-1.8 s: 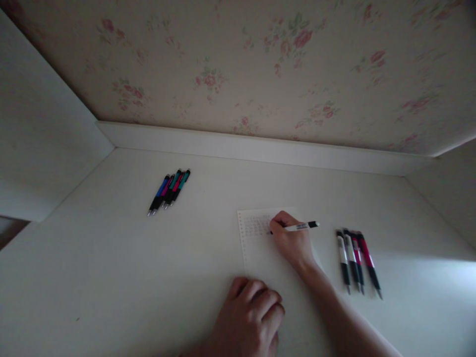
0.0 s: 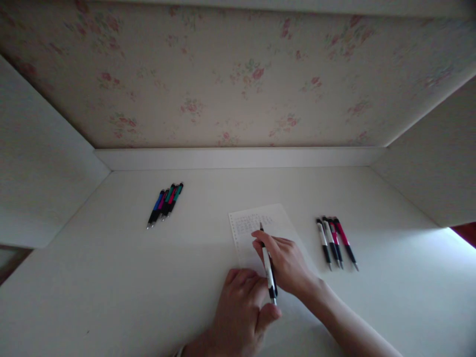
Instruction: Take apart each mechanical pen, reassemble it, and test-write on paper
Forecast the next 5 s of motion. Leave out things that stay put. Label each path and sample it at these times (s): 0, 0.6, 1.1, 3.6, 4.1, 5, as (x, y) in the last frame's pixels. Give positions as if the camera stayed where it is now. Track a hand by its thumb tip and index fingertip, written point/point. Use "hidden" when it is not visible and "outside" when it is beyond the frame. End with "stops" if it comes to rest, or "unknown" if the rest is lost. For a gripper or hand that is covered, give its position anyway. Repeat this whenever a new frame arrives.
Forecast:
white and black pen: (268, 267) (364, 230) (341, 237) (351, 246) stops
blue pen barrel: (156, 207) (156, 207) (156, 207) (201, 276) (254, 272) (252, 252)
left hand: (280, 318)/(275, 302) (272, 294)/(278, 292) (263, 295)/(277, 290) (202, 240)/(199, 246) (277, 268)/(276, 273) (257, 259)/(249, 252)
right hand: (256, 245)/(251, 240) (359, 232)/(359, 226) (348, 239)/(342, 245) (275, 261)/(264, 251) (249, 279)/(251, 280) (270, 242)/(266, 243)

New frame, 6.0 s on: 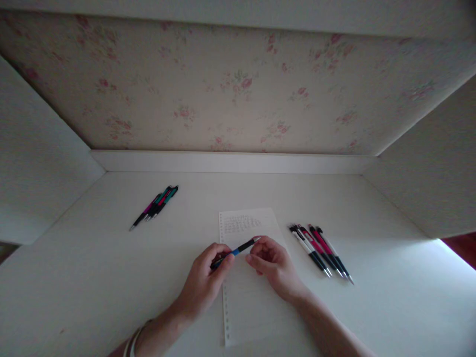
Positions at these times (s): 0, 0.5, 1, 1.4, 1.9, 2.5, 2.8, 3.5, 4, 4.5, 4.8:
blue pen barrel: (233, 253) (233, 253) (232, 262) (233, 265) (235, 267) (231, 280) (227, 276) (226, 272) (227, 270) (232, 266) (231, 262)
left hand: (234, 254)/(233, 257) (231, 252)/(232, 260) (235, 264)/(235, 263) (237, 269)/(239, 259) (236, 271)/(240, 268) (237, 266)/(232, 295) (244, 280)/(236, 276) (239, 269)/(234, 276) (237, 266)/(232, 282) (234, 258)/(227, 283) (232, 256)/(231, 276)
right hand: (246, 256)/(250, 249) (245, 257)/(247, 250) (260, 243)/(265, 268) (253, 249)/(261, 273) (249, 252)/(258, 276) (250, 271)/(249, 288) (250, 261)/(253, 278) (249, 256)/(248, 264) (250, 256)/(247, 259) (262, 240)/(257, 238) (265, 253)/(256, 244)

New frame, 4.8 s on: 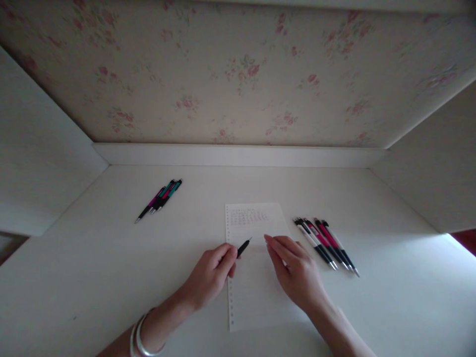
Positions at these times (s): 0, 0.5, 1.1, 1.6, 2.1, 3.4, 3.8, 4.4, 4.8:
blue pen barrel: (237, 254) (235, 251) (248, 269) (246, 270) (245, 278) (250, 272) stops
silver pen tip cone: (266, 237) (251, 245) stops
black rubber grip sleeve: hidden hidden (281, 234) (257, 245) stops
left hand: (238, 248)/(237, 268) (236, 246)/(235, 268) (248, 262)/(246, 287) (250, 265)/(247, 288) (259, 279)/(256, 275) (250, 269)/(252, 296) stops
right hand: (271, 246)/(261, 237) (263, 249)/(255, 241) (280, 233)/(273, 244) (258, 246)/(265, 260) (252, 258)/(258, 278) (257, 262)/(259, 254) (258, 263)/(261, 240) (261, 260)/(262, 239) (258, 261)/(261, 245)

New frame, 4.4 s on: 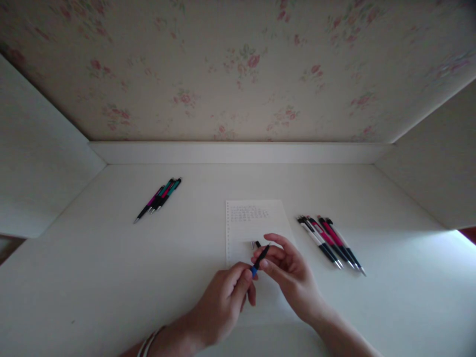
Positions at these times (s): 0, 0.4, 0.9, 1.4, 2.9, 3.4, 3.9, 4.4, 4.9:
black lower pen barrel: (262, 256) (264, 257) (265, 258) (265, 258) (295, 242) (272, 255) (265, 255) stops
left hand: (252, 271)/(255, 297) (252, 271)/(255, 297) (254, 273)/(256, 297) (253, 271)/(256, 296) (253, 273)/(262, 268) (252, 272)/(259, 269) (255, 273)/(259, 273) (255, 273)/(258, 269) (254, 270)/(257, 266)
right hand: (264, 261)/(265, 239) (261, 261)/(264, 245) (261, 261)/(267, 252) (263, 261)/(267, 243) (298, 237)/(303, 223) (272, 245)/(269, 238) (265, 256)/(260, 264) (274, 243)/(275, 253) (272, 250)/(272, 260)

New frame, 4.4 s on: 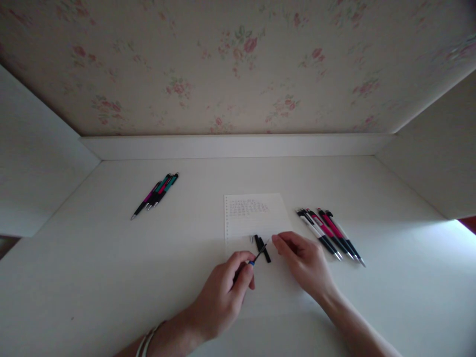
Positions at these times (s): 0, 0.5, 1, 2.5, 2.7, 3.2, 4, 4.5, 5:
blue pen barrel: (250, 264) (249, 262) (250, 262) (253, 263) (252, 260) (246, 253) (242, 246) stops
thin ink refill: (260, 252) (257, 252) (282, 241) (268, 244) stops
left hand: (254, 266)/(257, 263) (253, 263)/(256, 259) (253, 265)/(258, 260) (254, 274)/(258, 259) (249, 270)/(254, 256) (243, 269)/(255, 254) (263, 301)/(253, 311) (268, 311)/(256, 321) (269, 311)/(256, 322)
right hand: (273, 236)/(274, 247) (271, 243)/(271, 253) (290, 235)/(278, 234) (267, 247)/(265, 251) (267, 246)/(264, 250) (277, 235)/(275, 235) (290, 226)/(287, 229) (281, 230)/(278, 233) (280, 229)/(276, 234)

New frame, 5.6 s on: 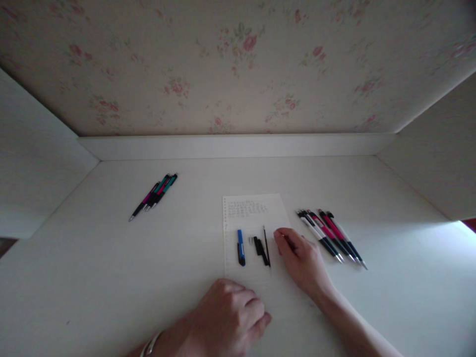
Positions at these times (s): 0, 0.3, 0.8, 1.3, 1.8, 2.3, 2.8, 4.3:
left hand: (269, 312)/(255, 325) (268, 314)/(255, 325) (268, 315)/(254, 325) (267, 315)/(254, 325) (261, 301)/(255, 314) (244, 275)/(257, 255) (235, 263)/(240, 251) (237, 249)/(243, 247)
right hand: (277, 234)/(273, 236) (274, 235)/(271, 238) (277, 235)/(273, 231) (277, 237)/(273, 235) (277, 237)/(274, 236) (277, 238)/(274, 236) (277, 237)/(274, 235) (270, 240)/(263, 240)

